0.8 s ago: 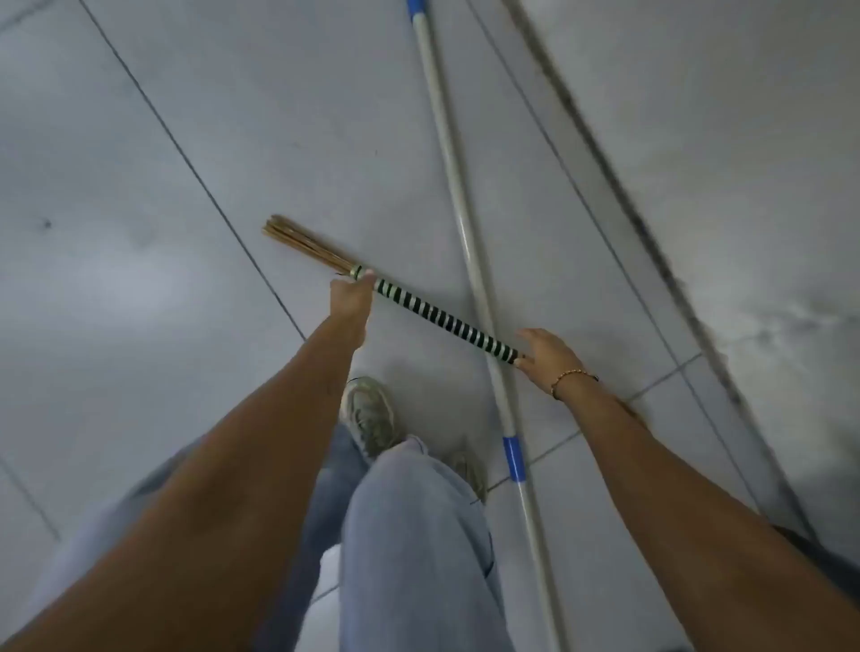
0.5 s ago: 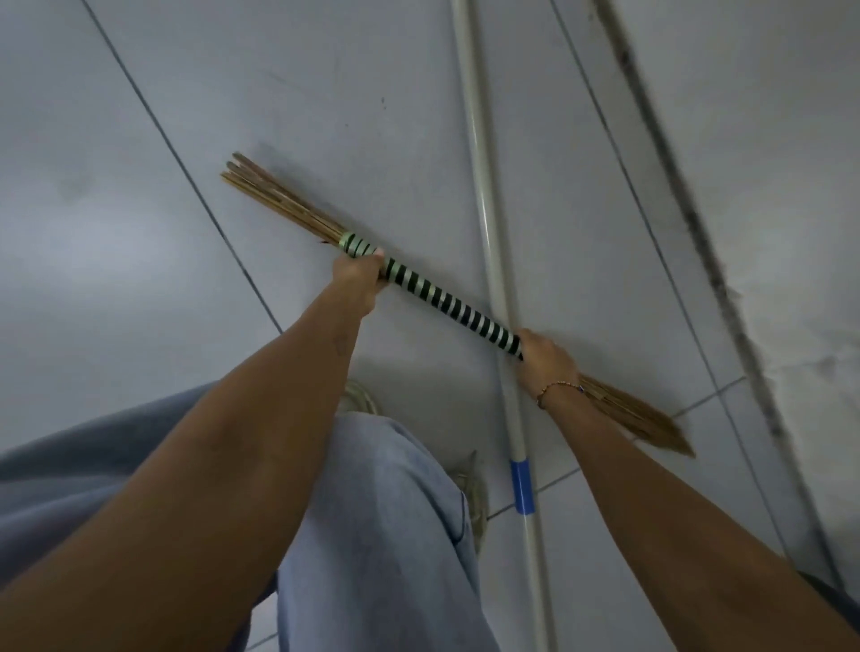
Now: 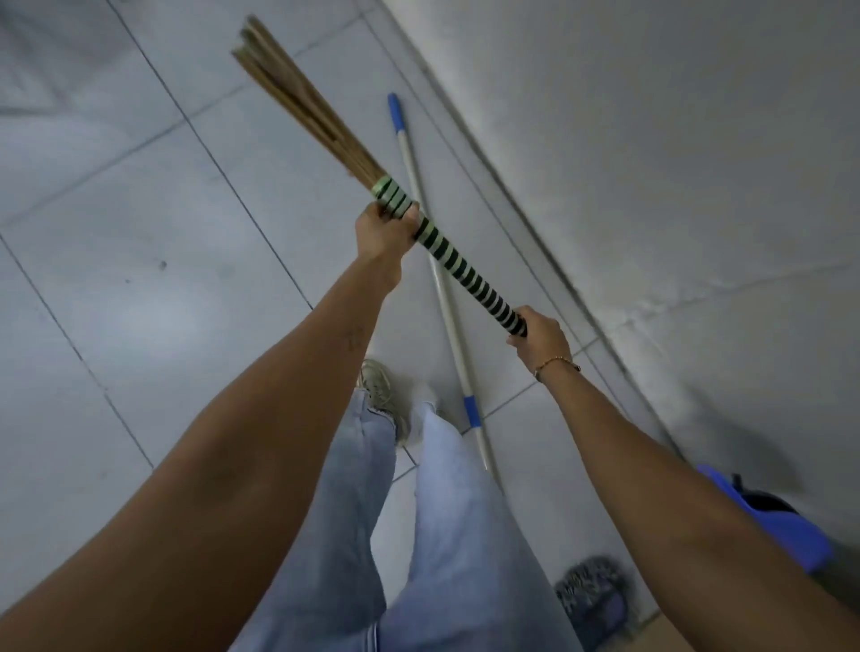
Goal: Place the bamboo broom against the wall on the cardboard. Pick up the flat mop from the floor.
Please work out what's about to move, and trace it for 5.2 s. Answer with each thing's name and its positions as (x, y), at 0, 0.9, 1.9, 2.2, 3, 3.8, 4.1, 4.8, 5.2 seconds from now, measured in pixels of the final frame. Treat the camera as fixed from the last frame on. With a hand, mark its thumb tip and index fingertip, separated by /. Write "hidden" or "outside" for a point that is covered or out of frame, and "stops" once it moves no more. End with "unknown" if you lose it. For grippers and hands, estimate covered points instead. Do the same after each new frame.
bamboo broom with striped handle: (454, 263) outside outside outside outside outside outside stops
right hand: (513, 337)/(513, 323) outside outside outside outside outside outside outside outside

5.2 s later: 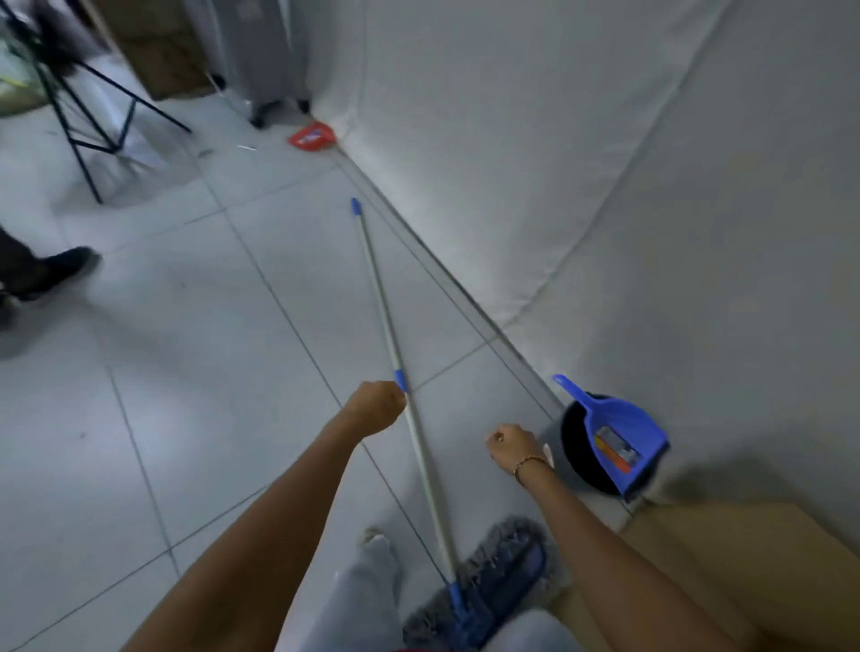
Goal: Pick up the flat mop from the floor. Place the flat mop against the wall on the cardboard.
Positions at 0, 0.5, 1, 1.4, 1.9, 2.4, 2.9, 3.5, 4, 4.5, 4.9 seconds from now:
flat mop with blue head and gray pole: (403, 387) (403, 387) (403, 387) (403, 387) (403, 387) (401, 383) (437, 320) (517, 381) (581, 554) outside outside
left hand: (395, 397)/(397, 402) (292, 334)/(293, 334) (325, 260)/(328, 267) (355, 242)/(359, 244) (379, 276)/(379, 280) (394, 332)/(392, 332) (440, 234)/(441, 233) (571, 254)/(590, 247) (772, 532)/(817, 499) outside outside
right hand: (494, 439)/(490, 455) (412, 361)/(405, 367) (405, 335)/(399, 344) (431, 337)/(427, 348) (419, 366)/(420, 371) (404, 409)/(409, 415) (432, 365)/(434, 363) (478, 421)/(491, 419) (514, 549)/(534, 556) outside outside

